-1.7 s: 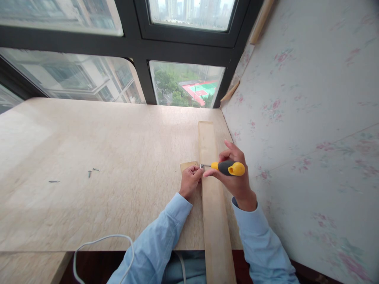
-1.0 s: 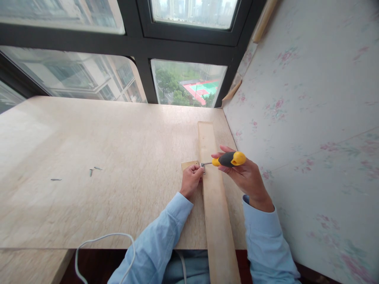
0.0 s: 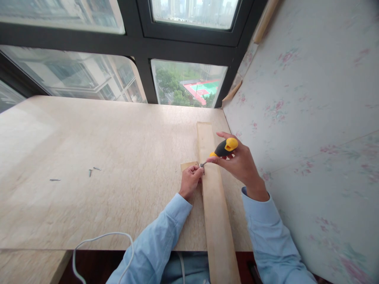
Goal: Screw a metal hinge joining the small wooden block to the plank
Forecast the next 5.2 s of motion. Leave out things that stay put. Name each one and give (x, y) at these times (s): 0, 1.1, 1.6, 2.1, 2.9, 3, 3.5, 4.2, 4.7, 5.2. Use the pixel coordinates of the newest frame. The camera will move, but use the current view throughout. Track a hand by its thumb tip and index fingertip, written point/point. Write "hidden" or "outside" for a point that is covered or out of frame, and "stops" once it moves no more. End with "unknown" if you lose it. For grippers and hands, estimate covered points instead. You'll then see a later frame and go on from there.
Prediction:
yellow and black screwdriver: (219, 152) (211, 149) (214, 150) (213, 151) (210, 148) (210, 148) (215, 148) (215, 152) (217, 154) (213, 150)
right hand: (207, 159)/(215, 135) (212, 155)/(210, 140) (204, 156)/(212, 132) (205, 157)/(210, 141) (202, 156)/(209, 147) (203, 155)/(208, 145) (205, 156)/(218, 148) (204, 159)/(216, 150) (209, 161)/(208, 149) (202, 158)/(217, 151)

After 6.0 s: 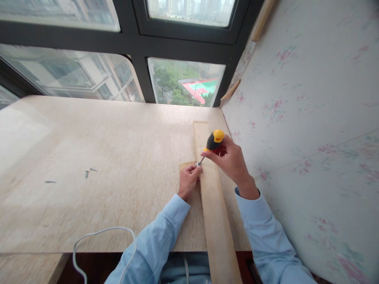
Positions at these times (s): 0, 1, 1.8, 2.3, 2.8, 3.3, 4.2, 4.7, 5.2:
yellow and black screwdriver: (210, 146) (213, 150) (213, 145) (213, 145) (215, 149) (215, 147) (210, 149) (216, 150) (217, 152)
right hand: (201, 153)/(214, 149) (206, 157)/(205, 148) (207, 153)/(206, 142) (201, 152)/(213, 143) (211, 155)/(209, 137) (210, 152)/(214, 126) (206, 156)/(210, 140) (208, 157)/(213, 135) (204, 161)/(220, 151)

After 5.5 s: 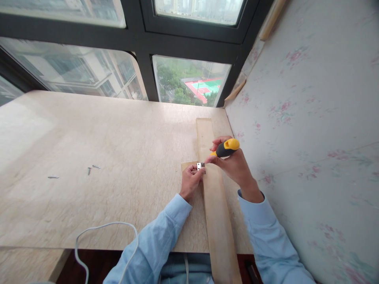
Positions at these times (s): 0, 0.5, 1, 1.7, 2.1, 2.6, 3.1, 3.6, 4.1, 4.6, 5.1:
yellow and black screwdriver: (220, 152) (217, 158) (222, 155) (220, 155) (221, 151) (220, 153) (223, 156) (220, 151) (224, 149) (231, 150) (210, 161)
right hand: (204, 160)/(216, 144) (216, 166)/(213, 152) (216, 163)/(214, 142) (217, 164)/(215, 136) (207, 160)/(218, 149) (217, 162)/(216, 146) (218, 164)/(218, 140) (211, 161)/(216, 139) (217, 156)/(226, 144) (219, 152)/(225, 148) (205, 164)/(209, 162)

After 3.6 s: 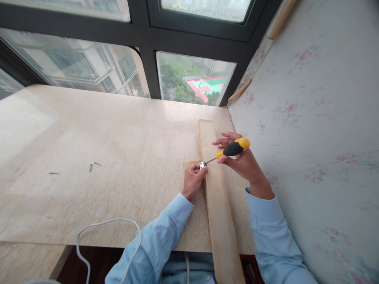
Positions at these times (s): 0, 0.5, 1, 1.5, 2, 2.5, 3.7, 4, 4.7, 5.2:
yellow and black screwdriver: (226, 151) (230, 149) (236, 150) (213, 160) (211, 161) (212, 160) (229, 158) stops
right hand: (216, 161)/(221, 139) (222, 156)/(231, 144) (224, 152)/(230, 148) (208, 164)/(213, 161) (207, 164)/(211, 163) (210, 164)/(213, 162) (214, 157)/(223, 153) stops

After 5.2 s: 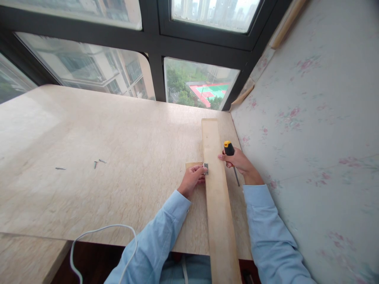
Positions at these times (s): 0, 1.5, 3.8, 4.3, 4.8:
small metal screw: (102, 161) (102, 161) (139, 151) (216, 167) (212, 171)
right hand: (216, 158)/(225, 154) (227, 159)/(228, 153) (138, 156)/(141, 153) (216, 171)/(213, 166) (216, 173)/(210, 170)

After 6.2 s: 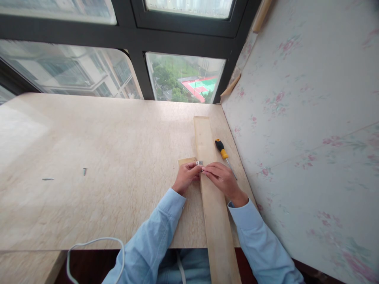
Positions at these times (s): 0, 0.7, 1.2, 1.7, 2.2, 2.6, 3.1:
yellow and black screwdriver: (224, 154) (224, 154) (224, 154) (224, 154) (224, 154) (224, 156) (234, 141)
right hand: (205, 172)/(201, 171) (205, 171)/(200, 170) (203, 171)/(201, 172) (203, 171)/(200, 172) (214, 166)/(211, 162) (222, 157)/(226, 154) (235, 144)/(231, 144)

